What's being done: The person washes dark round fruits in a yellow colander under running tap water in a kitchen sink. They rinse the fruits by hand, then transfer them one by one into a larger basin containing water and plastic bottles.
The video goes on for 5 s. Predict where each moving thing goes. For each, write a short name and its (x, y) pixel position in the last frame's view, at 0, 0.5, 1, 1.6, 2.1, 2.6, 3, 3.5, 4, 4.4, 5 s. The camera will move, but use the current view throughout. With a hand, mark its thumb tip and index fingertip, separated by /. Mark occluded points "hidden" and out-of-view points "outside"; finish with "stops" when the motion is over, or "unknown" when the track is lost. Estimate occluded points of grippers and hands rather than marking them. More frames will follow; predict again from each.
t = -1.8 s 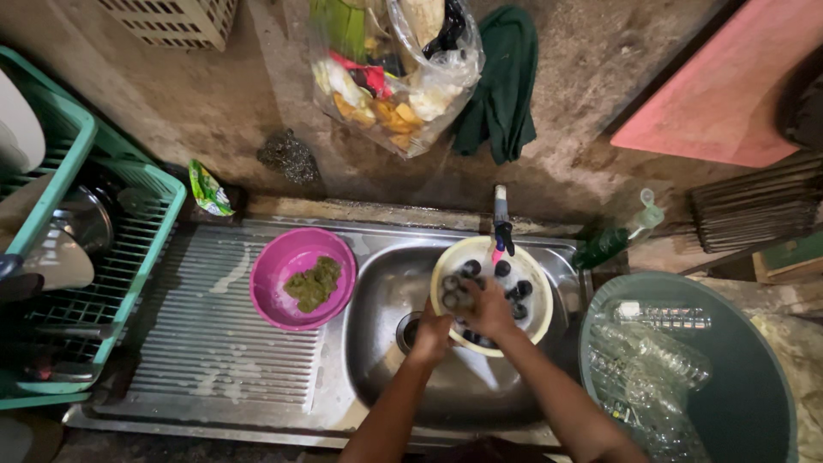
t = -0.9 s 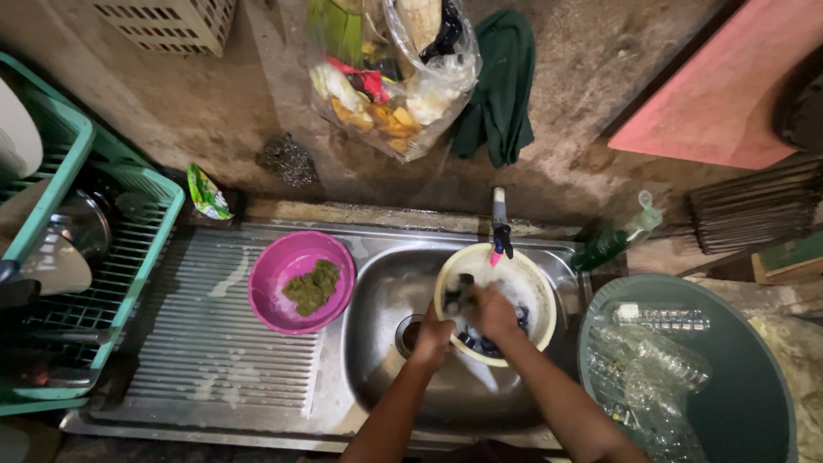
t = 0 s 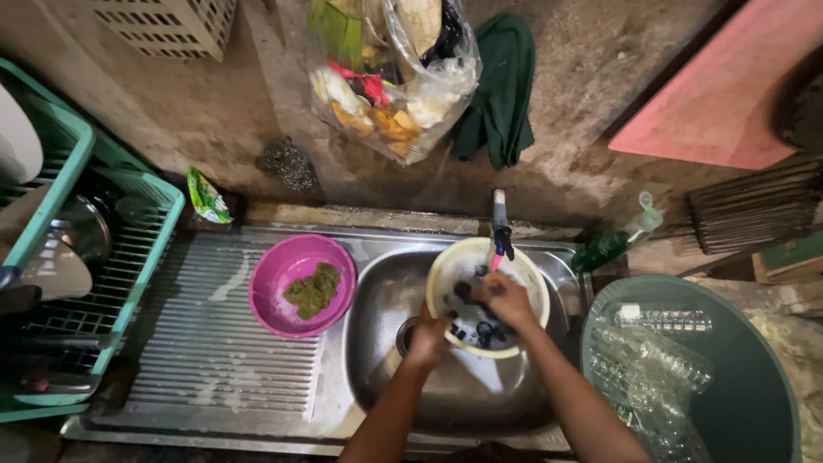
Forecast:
pale yellow plastic bowl: (487, 297) (478, 290) (461, 309) (422, 322) (392, 339) (368, 351) (364, 348) (357, 352) (354, 355) (348, 352) (346, 346)
bunch of small dark round pieces: (481, 313) (479, 301) (460, 311) (420, 327) (400, 336) (378, 350) (376, 347) (367, 347) (361, 343) (351, 340) (385, 343)
left hand: (453, 317)/(445, 295) (444, 316)/(437, 286) (420, 340)/(411, 305) (369, 343)/(344, 311) (394, 343)/(364, 309) (384, 354)/(355, 321) (387, 345)/(358, 313) (385, 347)/(350, 315) (386, 345)/(342, 315) (378, 338)/(327, 313) (374, 325)/(325, 309)
right hand: (484, 295)/(488, 282) (510, 256)/(515, 249) (518, 249)/(542, 255) (463, 350)/(457, 347) (435, 358)/(434, 342) (406, 371)/(410, 333) (395, 373)/(403, 326) (383, 377)/(400, 324) (383, 378)/(397, 317) (382, 383)/(391, 321) (379, 389)/(391, 327)

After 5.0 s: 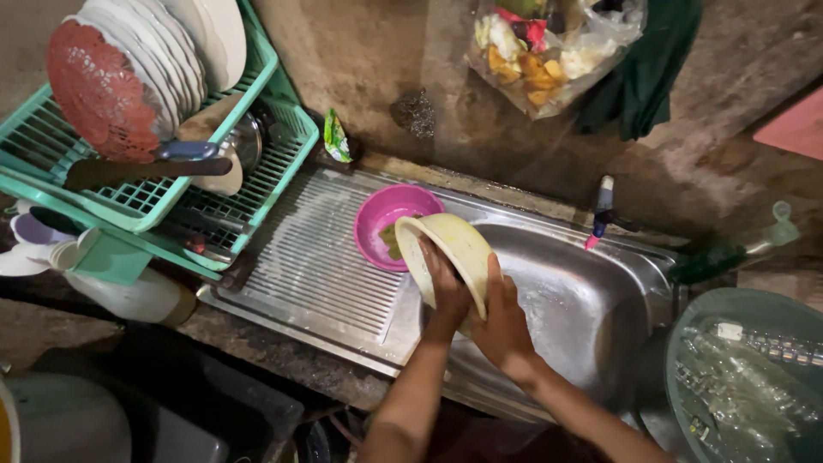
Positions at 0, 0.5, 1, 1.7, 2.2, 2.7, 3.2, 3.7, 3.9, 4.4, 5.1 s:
pale yellow plastic bowl: (449, 268) (499, 273) (543, 288) (589, 279) (582, 275) (583, 275) (586, 276) (580, 276) (576, 270) (576, 280) (574, 272)
bunch of small dark round pieces: (480, 279) (500, 290) (531, 291) (576, 279) (571, 278) (586, 264) (574, 277) (591, 283) (572, 269) (574, 279) (561, 275)
dark tap handle: (621, 223) (621, 223) (621, 223) (625, 232) (597, 227) stops
left hand: (474, 261)/(436, 234) (504, 256)/(494, 229) (505, 305)/(504, 285) (547, 295)/(542, 274) (543, 292)/(541, 280) (542, 293)/(544, 284) (545, 292)/(546, 281) (538, 294)/(539, 281) stops
right hand: (472, 309)/(497, 257) (533, 304)/(541, 286) (576, 314)/(571, 316) (625, 251)/(631, 229) (607, 252)/(613, 247) (569, 282)/(592, 249) (571, 261)/(582, 251) (561, 272)/(582, 249) (561, 304)/(574, 263) (552, 287)/(569, 256) (560, 284)/(579, 259)

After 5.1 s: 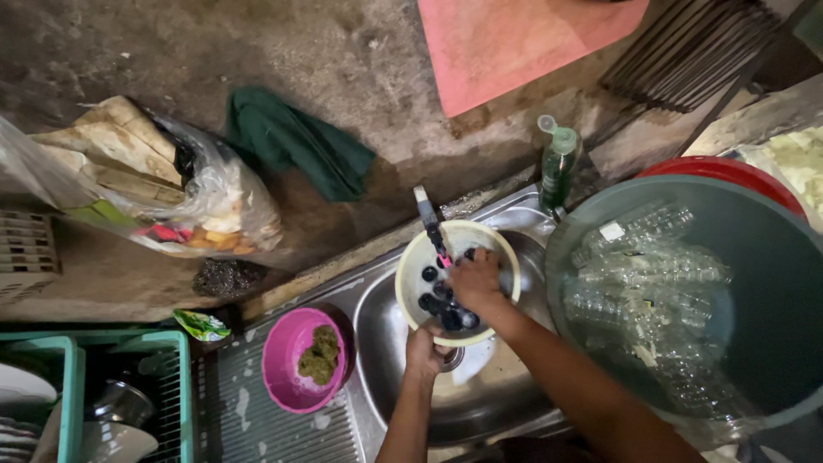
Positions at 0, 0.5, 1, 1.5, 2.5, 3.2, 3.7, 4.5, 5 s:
pale yellow plastic bowl: (457, 283) (463, 285) (469, 283) (469, 289) (467, 294) (455, 302) (440, 317) (383, 364) (365, 394)
bunch of small dark round pieces: (447, 296) (447, 294) (468, 278) (479, 283) (466, 292) (457, 306) (445, 320) (382, 371) (369, 393)
left hand: (439, 329)/(435, 319) (440, 332)/(434, 311) (444, 331)/(437, 312) (444, 332)/(439, 316) (445, 340)/(436, 319) (430, 351)/(420, 328) (419, 367)/(410, 346) (358, 379)/(319, 367) (374, 392)/(330, 375)
right hand: (452, 305)/(452, 269) (441, 282)/(455, 253) (434, 305)/(441, 272) (433, 313)/(428, 283) (449, 308)/(436, 291) (450, 239)/(453, 238) (465, 248)/(495, 225) (427, 376)/(428, 362) (405, 399)/(405, 372)

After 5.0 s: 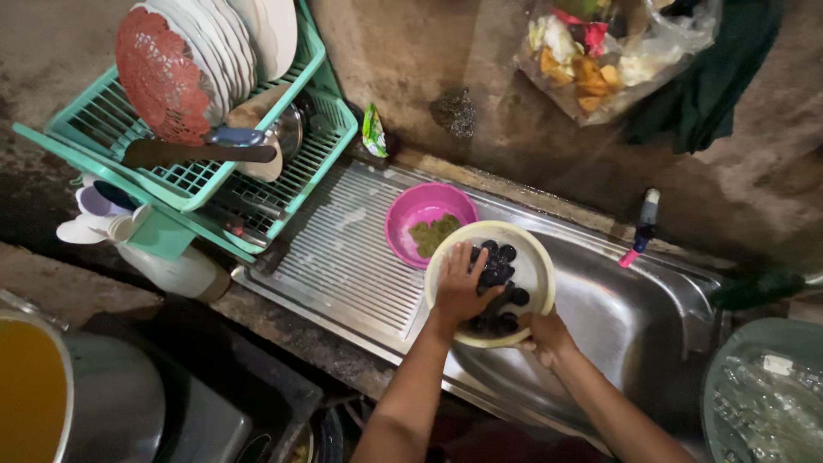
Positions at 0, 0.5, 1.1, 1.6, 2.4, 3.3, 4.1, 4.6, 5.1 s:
pale yellow plastic bowl: (490, 284) (484, 283) (481, 277) (474, 274) (464, 265) (485, 263) (573, 287) (605, 301) (624, 297)
bunch of small dark round pieces: (494, 287) (492, 286) (491, 281) (482, 277) (470, 259) (493, 262) (569, 292) (601, 304) (616, 294)
dark tap handle: (664, 237) (664, 237) (664, 237) (664, 237) (664, 237) (664, 237) (664, 237) (674, 248) (679, 245)
left hand: (502, 289)/(484, 247) (500, 292)/(482, 251) (500, 288)/(480, 246) (495, 283)/(471, 242) (486, 268)/(450, 230) (505, 263)/(469, 225) (533, 307)/(532, 284) (559, 313)/(558, 296) (576, 309)/(580, 293)
right hand: (519, 317)/(525, 301) (513, 313)/(522, 286) (507, 306)/(527, 278) (495, 306)/(518, 271) (492, 302)/(518, 258) (516, 304)/(539, 263) (607, 317)/(595, 312) (665, 268)/(685, 245) (623, 298)/(644, 273)

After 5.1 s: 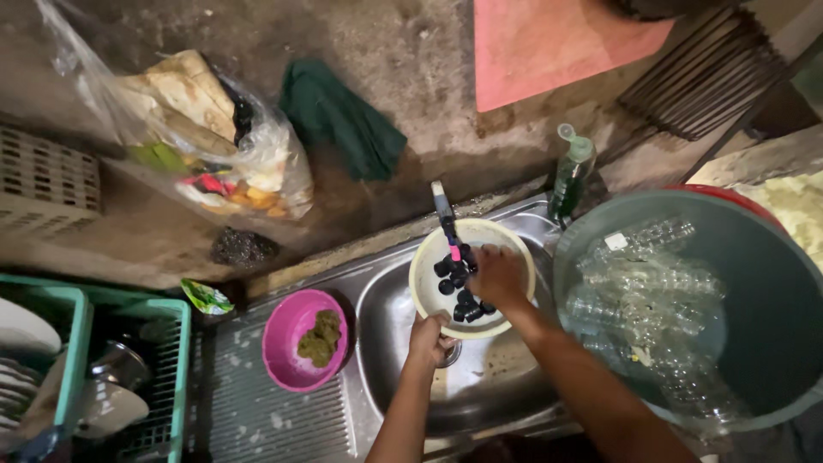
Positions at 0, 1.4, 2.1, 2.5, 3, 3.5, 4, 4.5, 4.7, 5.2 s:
pale yellow plastic bowl: (472, 279) (466, 280) (468, 284) (463, 285) stops
bunch of small dark round pieces: (463, 284) (468, 289) (462, 296) (462, 293) (461, 292) (460, 302) (458, 296) stops
left hand: (446, 322)/(442, 304) (442, 324)/(437, 303) (444, 329)/(435, 308) stops
right hand: (469, 284)/(468, 251) (466, 311)/(462, 280) (467, 264)/(469, 265) (487, 248)/(480, 246) (481, 237)/(474, 241) (468, 245)/(463, 241) stops

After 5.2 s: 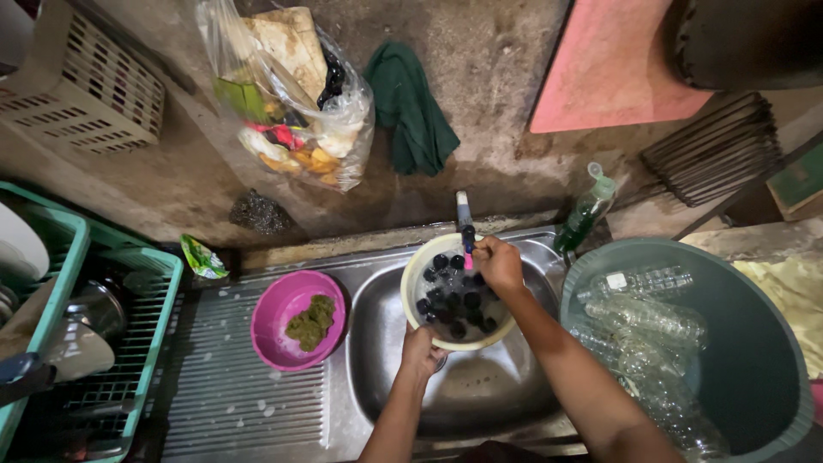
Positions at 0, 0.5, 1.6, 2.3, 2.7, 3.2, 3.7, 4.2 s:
pale yellow plastic bowl: (460, 292) (460, 290) (462, 303) (475, 330) (526, 352) (551, 350) (561, 350) (559, 343)
bunch of small dark round pieces: (455, 297) (455, 296) (462, 300) (471, 329) (518, 357) (544, 346) (556, 347) (543, 346)
dark tap handle: (471, 239) (472, 239) (484, 230) stops
clear plastic bottles: (647, 340) (647, 340) (647, 340) (647, 340) (647, 340) (647, 340) (668, 346) (696, 352)
left hand: (436, 334)/(427, 309) (434, 334)/(424, 311) (431, 344)/(424, 319) (441, 380)/(429, 351) (488, 411)/(465, 367) (523, 413)/(494, 369) (542, 417)/(506, 370) (526, 406)/(492, 355)
right hand: (477, 251)/(477, 246) (477, 249)/(478, 245) (496, 236)/(492, 231) (497, 354)/(496, 309) (529, 378)/(519, 338) (647, 353)/(657, 323) (687, 395)/(667, 344) (563, 357)/(550, 316)

